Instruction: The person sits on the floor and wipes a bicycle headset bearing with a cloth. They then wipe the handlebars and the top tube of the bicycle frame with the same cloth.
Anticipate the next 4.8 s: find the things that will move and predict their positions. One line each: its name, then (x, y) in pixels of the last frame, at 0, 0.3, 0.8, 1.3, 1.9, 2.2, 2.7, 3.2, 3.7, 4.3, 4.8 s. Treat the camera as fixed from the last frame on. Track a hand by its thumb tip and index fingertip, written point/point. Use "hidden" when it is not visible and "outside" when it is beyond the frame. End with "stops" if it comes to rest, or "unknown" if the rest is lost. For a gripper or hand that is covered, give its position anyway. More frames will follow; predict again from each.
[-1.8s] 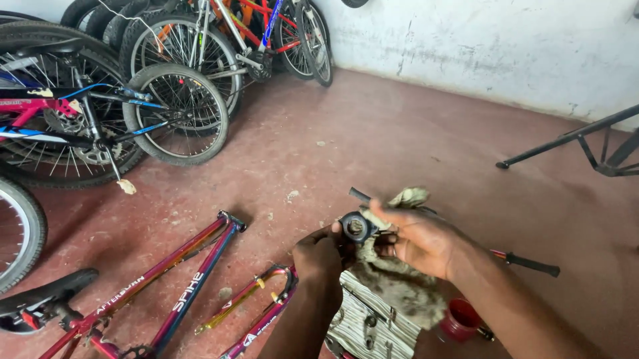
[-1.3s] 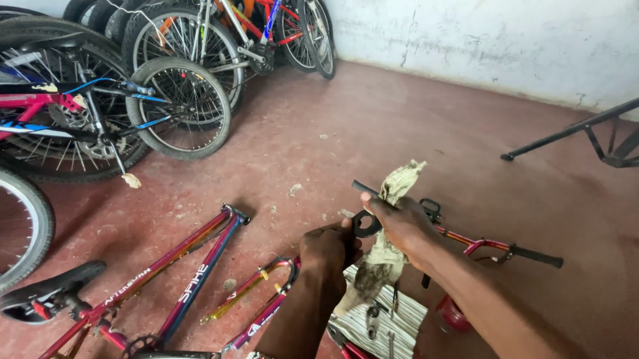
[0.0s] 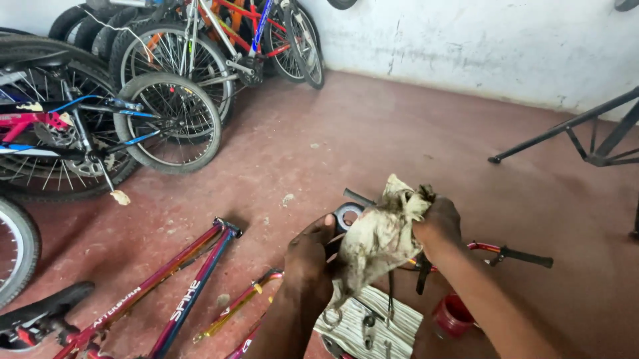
dirty beige rag: (377, 237) (370, 214) (368, 251) (390, 277) (403, 319) (383, 303) (418, 326) (420, 330) (390, 333) (431, 292) (358, 246)
black bracket with round hole: (349, 216) (348, 219) (343, 220) (323, 245) (343, 289) (340, 292) (334, 295) stops
silver headset nut: (367, 343) (367, 343) (367, 343) (367, 343) (367, 343) (367, 343) (367, 343) hidden hidden (349, 223) (350, 222)
small dark headset race: (368, 321) (368, 321) (368, 321) (368, 321) (368, 321) (368, 321) (373, 312) (390, 307) hidden hidden hidden
left hand: (325, 223)/(336, 218) (323, 220)/(334, 217) (326, 220)/(329, 220) (311, 243)/(308, 243) (336, 289)/(336, 288) (335, 291)/(335, 288) (331, 301)/(334, 305) (366, 327)/(362, 319) (356, 286)/(361, 278) (350, 238)/(362, 224) (340, 226)/(356, 213)
right hand: (382, 205)/(385, 204) (356, 201)/(340, 206) (347, 218)/(343, 219) (373, 249)/(389, 243) (392, 293)/(399, 296) (386, 292)/(393, 292) (369, 312)/(371, 309) (378, 305)/(381, 301) (392, 301)/(393, 298) (424, 220)/(415, 228) (353, 228)/(353, 196)

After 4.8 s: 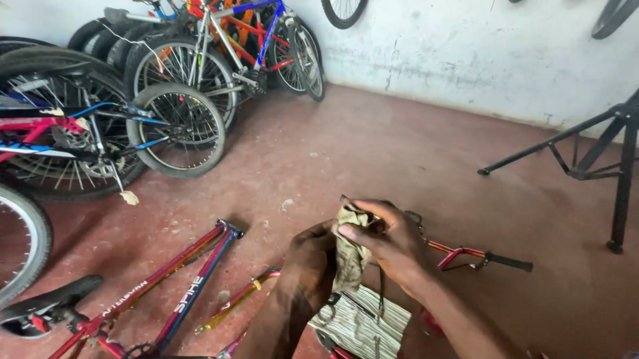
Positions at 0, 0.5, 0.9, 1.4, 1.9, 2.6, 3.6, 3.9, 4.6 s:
dirty beige rag: (350, 247) (355, 256) (361, 246) (376, 282) (356, 254) (357, 273) (355, 283) (352, 277) (352, 268)
left hand: (337, 231)/(351, 221) (349, 226)/(359, 222) (341, 227)/(351, 211) (348, 231)/(351, 205) (343, 235)/(343, 223) (333, 227)/(339, 215) (331, 219)/(346, 215) (341, 222)/(356, 220) (353, 245)/(377, 225)
right hand: (347, 233)/(348, 208) (361, 210)/(368, 214) (376, 208)/(366, 207) (374, 225)/(382, 228) (343, 232)/(346, 220) (367, 230)/(364, 231) (344, 233)/(339, 224) (351, 231)/(353, 235) (363, 220)/(344, 230)

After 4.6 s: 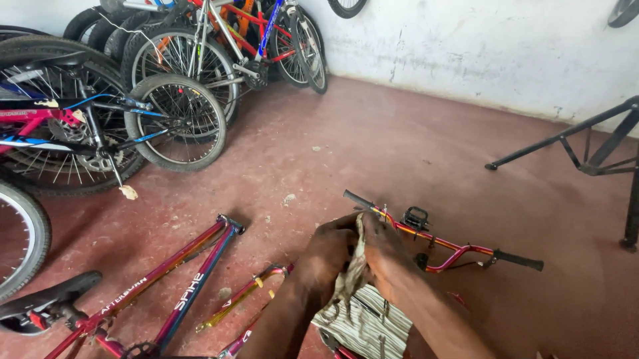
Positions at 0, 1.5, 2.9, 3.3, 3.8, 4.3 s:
dirty beige rag: (352, 269) (369, 251) (359, 259) (363, 286) (364, 240) (365, 277)
left hand: (355, 244)/(379, 223) (335, 223)/(338, 214) (348, 227)/(351, 225) (353, 232)/(363, 240) (349, 217)/(346, 199) (361, 224)/(364, 213)
right hand: (364, 217)/(344, 228) (377, 200)/(381, 216) (366, 211)/(355, 222) (375, 209)/(364, 206) (379, 207)/(375, 211) (370, 206)/(371, 223)

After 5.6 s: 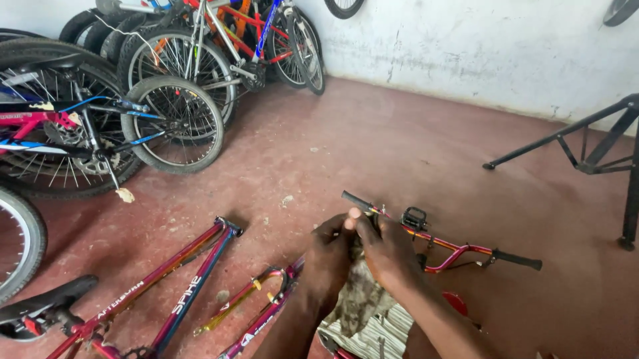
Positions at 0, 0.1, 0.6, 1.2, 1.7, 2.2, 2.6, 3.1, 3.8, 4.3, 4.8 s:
dirty beige rag: (360, 291) (366, 290) (397, 280) (346, 253) (360, 271) (337, 267) (360, 294) (372, 300) (360, 277) (349, 260) (360, 272)
small dark headset race: hidden hidden (348, 217) (351, 223) (354, 228) hidden hidden hidden hidden hidden hidden
left hand: (353, 222)/(368, 221) (362, 238)/(374, 225) (343, 225)/(346, 223) (339, 254)/(348, 246) (350, 234)/(368, 227) (337, 235)/(355, 240) (340, 252)/(354, 254) (362, 249)/(361, 233) (355, 230)/(356, 228) (351, 233)/(347, 235) (347, 237)/(365, 236)
right hand: (357, 218)/(376, 248) (378, 214)/(380, 240) (397, 210)/(401, 235) (340, 235)/(348, 224) (373, 211)/(381, 213) (338, 237)/(342, 218) (355, 230)/(352, 224) (373, 225)/(373, 238) (369, 232)/(370, 224) (354, 241)/(351, 225) (357, 214)/(368, 224)

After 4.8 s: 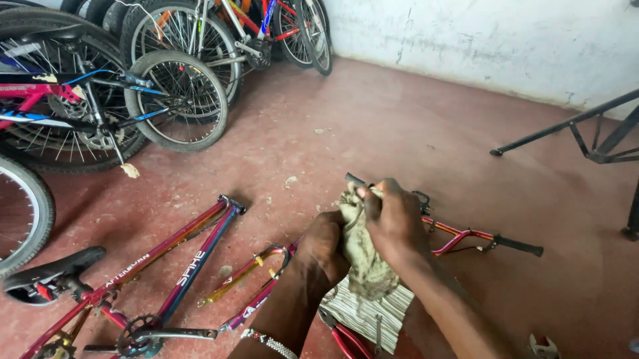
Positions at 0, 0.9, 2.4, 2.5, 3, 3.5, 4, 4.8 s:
dirty beige rag: (365, 249) (401, 289) (361, 321) (361, 317) (384, 299) (416, 269) (365, 240) (365, 221)
small dark headset race: hidden (329, 274) (322, 263) (322, 263) hidden hidden hidden hidden
long black stem bolt: (372, 292) (372, 292) (372, 292) (335, 237) (323, 238) (346, 302) (381, 244) hidden
thin metal bearing ring: hidden hidden (321, 292) (318, 289) (318, 278) (318, 252) hidden hidden
left hand: (353, 214)/(372, 214) (322, 262)/(320, 270) (318, 292)/(303, 288) (317, 289)/(306, 291) (300, 266)/(302, 277) (346, 261)/(344, 241) (339, 247)/(358, 252) (357, 249)/(371, 269)
right hand: (365, 191)/(376, 202) (395, 263)/(392, 250) (362, 290)/(363, 289) (358, 292)/(362, 292) (368, 276)/(369, 278) (393, 249)/(392, 242) (384, 209)/(359, 222) (389, 190)/(365, 208)

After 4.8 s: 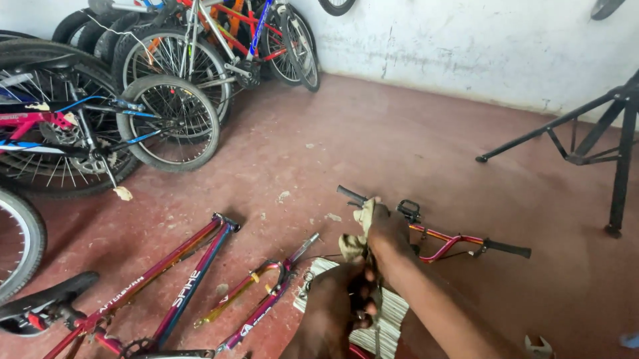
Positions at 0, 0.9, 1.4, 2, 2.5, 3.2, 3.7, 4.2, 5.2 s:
dirty beige rag: (359, 231) (349, 279) (357, 284) (344, 252) (369, 286) (380, 289) (377, 302) (373, 248) (367, 292)
long black stem bolt: hidden (350, 237) (317, 241) (345, 272) (345, 259) hidden hidden (319, 233) (306, 232)
thin metal bearing ring: hidden hidden (297, 247) hidden hidden hidden hidden hidden (291, 231)
left hand: (353, 259)/(368, 279) (329, 260)/(323, 260) (320, 239)/(313, 251) (333, 260)/(345, 253) (343, 246)/(356, 251) (336, 261)/(343, 258) (327, 266)/(345, 250) (316, 240)/(326, 246) (304, 224)/(308, 229)
right hand: (381, 201)/(359, 219) (338, 247)/(327, 245) (362, 230)/(353, 256) (336, 226)/(344, 216) (356, 212)/(359, 238) (339, 231)/(353, 236) (347, 230)/(360, 254) (368, 200)/(372, 199) (354, 231)/(353, 233)

